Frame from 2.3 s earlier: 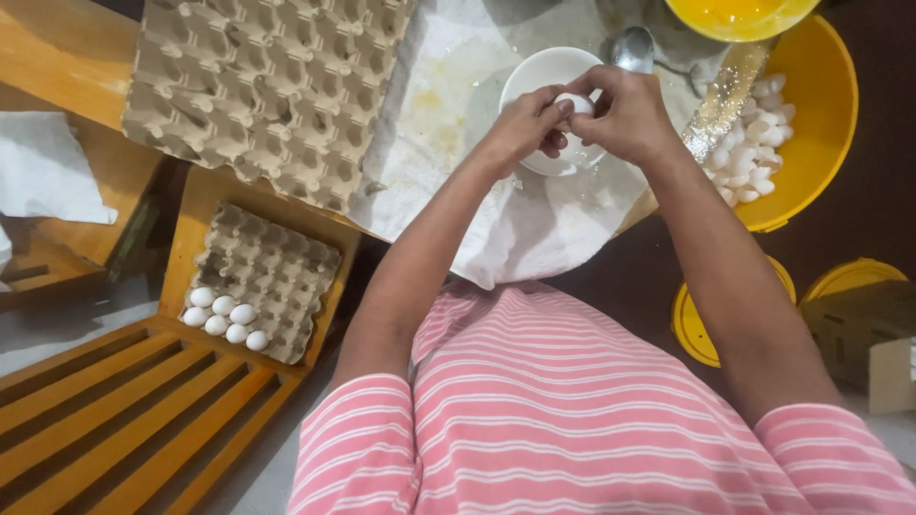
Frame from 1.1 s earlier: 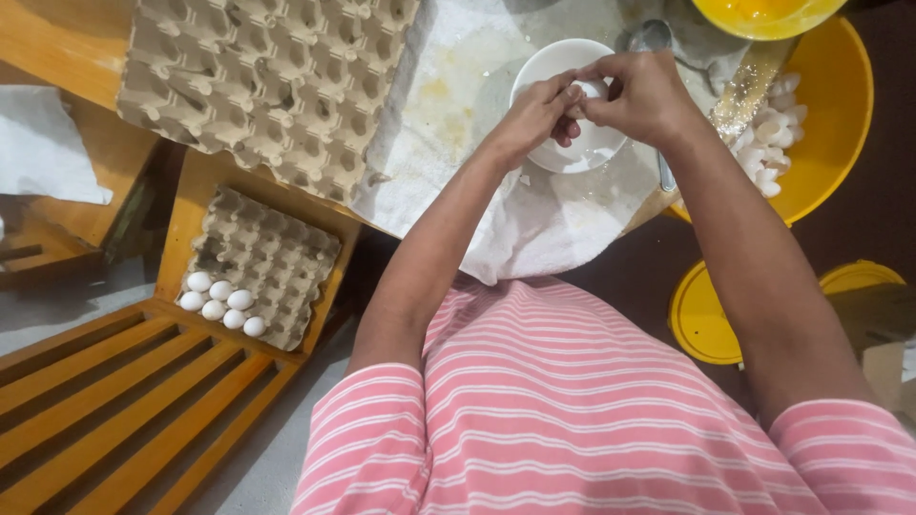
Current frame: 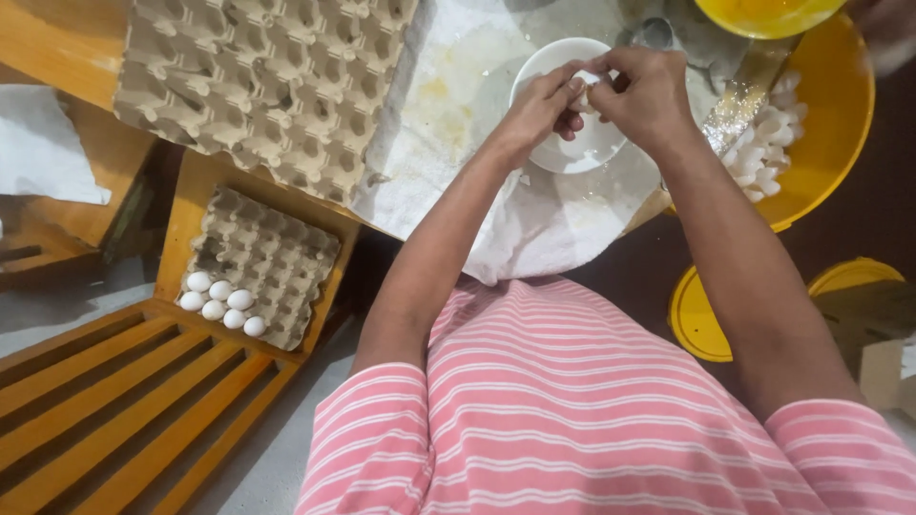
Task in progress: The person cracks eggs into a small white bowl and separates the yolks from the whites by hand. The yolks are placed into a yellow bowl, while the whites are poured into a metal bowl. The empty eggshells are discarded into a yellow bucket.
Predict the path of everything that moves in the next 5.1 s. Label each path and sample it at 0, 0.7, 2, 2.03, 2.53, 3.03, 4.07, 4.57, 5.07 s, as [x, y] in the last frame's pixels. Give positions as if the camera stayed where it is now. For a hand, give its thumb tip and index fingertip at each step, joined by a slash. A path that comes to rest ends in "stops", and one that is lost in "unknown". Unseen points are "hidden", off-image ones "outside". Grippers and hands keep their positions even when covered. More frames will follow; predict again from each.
white egg: [584, 90] [579, 88] [574, 87] [574, 86] [574, 52] [677, 74] [869, 117] hidden hidden
egg yolk: hidden [584, 89] [583, 102] [583, 101] [581, 96] [591, 100] [579, 104] [602, 96] [569, 92]
left hand: [580, 78]/[599, 67] [564, 80]/[584, 70] [574, 82]/[575, 64] [574, 84]/[573, 64] [576, 64]/[572, 26] [525, 93]/[540, 69] [840, 120]/[842, 96] [573, 55]/[570, 65] [572, 54]/[589, 70]
right hand: [597, 79]/[590, 70] [616, 86]/[617, 76] [578, 111]/[577, 86] [577, 110]/[573, 85] [582, 114]/[579, 76] [591, 117]/[583, 85] [581, 125]/[565, 88] [601, 113]/[590, 78] [634, 72]/[591, 39]

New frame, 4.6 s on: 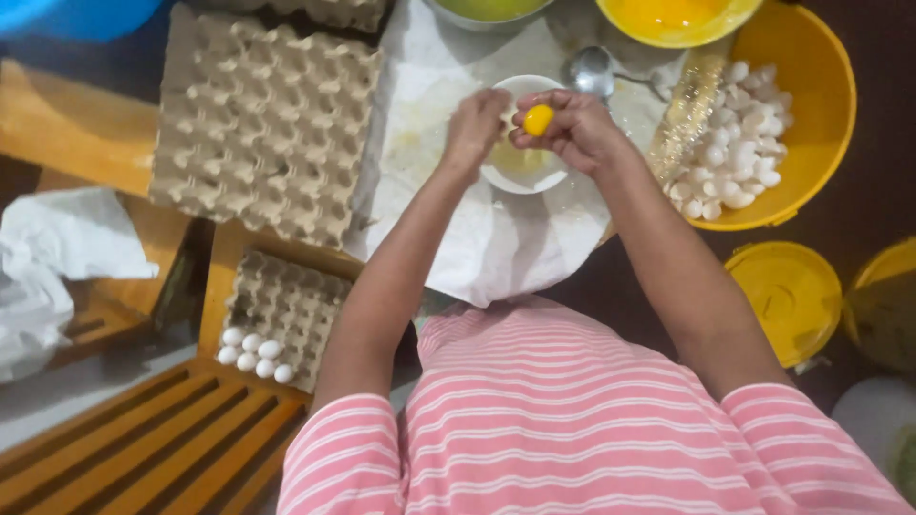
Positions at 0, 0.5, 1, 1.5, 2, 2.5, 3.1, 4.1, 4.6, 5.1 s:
egg yolk: [538, 120] [510, 122] [498, 110] [494, 122] [497, 116] [528, 125] [518, 117] [554, 125] [617, 28] outside
left hand: [504, 89]/[509, 98] [505, 89]/[524, 100] [493, 90]/[515, 96] [498, 96]/[512, 101] [506, 85]/[511, 86] [526, 94]/[540, 100] [510, 91]/[530, 96] [479, 105]/[486, 96] [451, 106]/[471, 103] [424, 100]/[441, 99]
right hand: [541, 135]/[524, 106] [547, 96]/[506, 75] [513, 82]/[502, 102] [555, 91]/[538, 70] [526, 94]/[535, 90] [540, 77]/[522, 93] [533, 57]/[524, 88] [563, 79]/[534, 111] outside/[609, 6] outside

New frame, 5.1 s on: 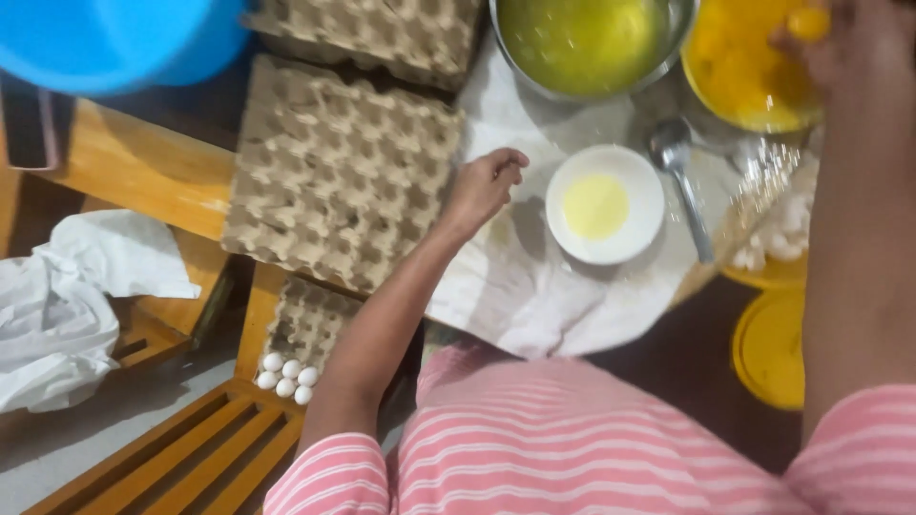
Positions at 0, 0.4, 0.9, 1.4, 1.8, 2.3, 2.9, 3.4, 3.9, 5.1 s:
white egg: hidden hidden outside outside outside [584, 140] [608, 161] [605, 155] [619, 173] [623, 188]
metal spoon: [680, 175] [680, 175] [680, 175] [685, 163] [690, 141] [665, 179] [689, 216] [681, 229] [713, 195] [734, 214]
egg yolk: [809, 23] [835, 11] hidden hidden hidden hidden hidden hidden hidden hidden
left hand: [509, 164]/[524, 161] outside outside outside outside [577, 132]/[584, 128] [605, 151]/[609, 158] [597, 145]/[608, 152] [617, 161]/[622, 168] [625, 192]/[634, 189]
right hand: outside outside [811, 46]/[807, 27] [684, 204]/[697, 205] [689, 185]/[703, 181] [669, 211]/[674, 184] [674, 232]/[675, 207] [678, 231]/[676, 215] [666, 179]/[674, 146] [629, 201]/[616, 178]

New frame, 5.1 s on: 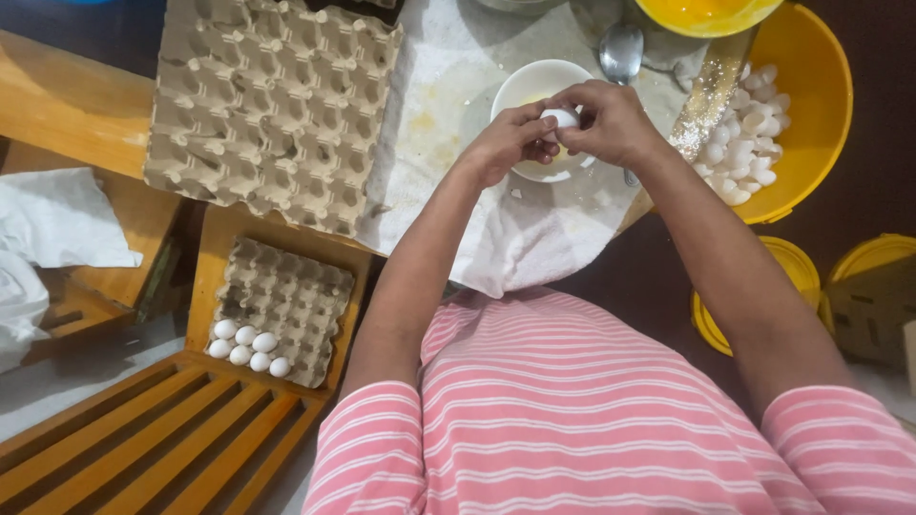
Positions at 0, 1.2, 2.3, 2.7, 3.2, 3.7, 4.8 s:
white egg: [558, 122] [550, 109] [546, 109] [547, 109] [522, 93] [542, 71] hidden
left hand: [556, 121]/[568, 120] [534, 115]/[549, 93] [529, 107]/[552, 93] [543, 112]/[554, 88] [528, 102]/[523, 65] [545, 94]/[544, 49] [552, 75]/[562, 89]
right hand: [562, 132]/[549, 109] [578, 85]/[578, 70] [714, 99]/[695, 66] [561, 134]/[549, 107] [564, 134]/[545, 99] [569, 137]/[556, 100] [603, 98]/[566, 74]

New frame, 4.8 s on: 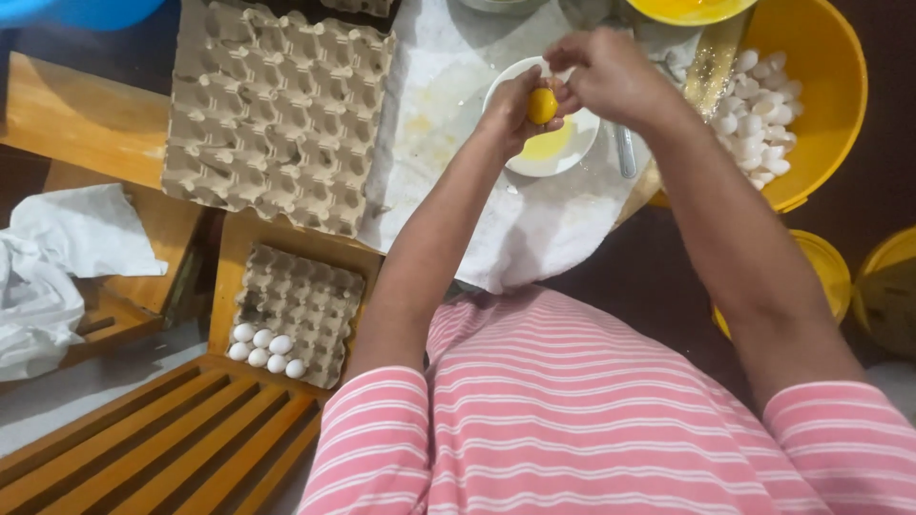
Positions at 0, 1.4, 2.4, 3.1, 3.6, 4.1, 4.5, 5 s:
egg yolk: [541, 104] [536, 97] [538, 96] [571, 81] [587, 106] outside hidden hidden
left hand: [539, 68]/[551, 81] [533, 64]/[549, 65] [537, 64]/[554, 64] [542, 32]/[551, 45] [512, 85]/[514, 80] [491, 44]/[501, 43] outside unknown
right hand: [583, 86]/[547, 64] [546, 111]/[533, 72] [558, 107]/[537, 75] [578, 103]/[553, 61] [598, 125]/[571, 92] [656, 17]/outside outside [601, 110]/[611, 104]

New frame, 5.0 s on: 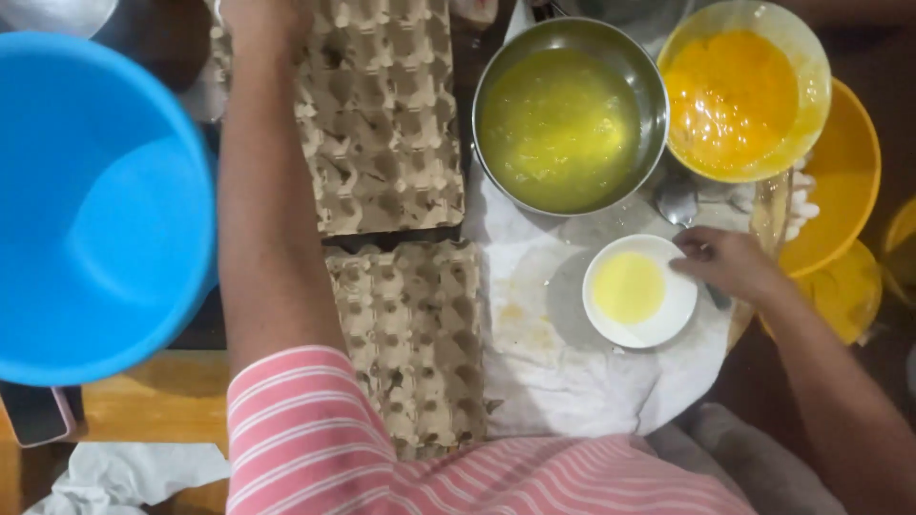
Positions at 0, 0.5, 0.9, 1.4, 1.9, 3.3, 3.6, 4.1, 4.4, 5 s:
white egg: hidden hidden outside [293, 41] [504, 199] [616, 252] [621, 249] [630, 268] [650, 290] [632, 283]
metal spoon: [684, 219] [684, 219] [684, 219] [684, 219] [684, 219] [694, 299] [695, 304] [691, 223] [719, 263] [719, 263]
small white bowl: [640, 290] [650, 272] [655, 157] [647, 121] [645, 234] [631, 297] stops
right hand: [679, 257]/[679, 240] [668, 251]/[679, 229] [700, 158]/[712, 130] [708, 94]/[686, 45] [680, 219]/[681, 194] [715, 307]/[718, 305] [723, 311]/[722, 308] [675, 240]/[687, 213] [650, 299]/[642, 280] [631, 297]/[629, 286]

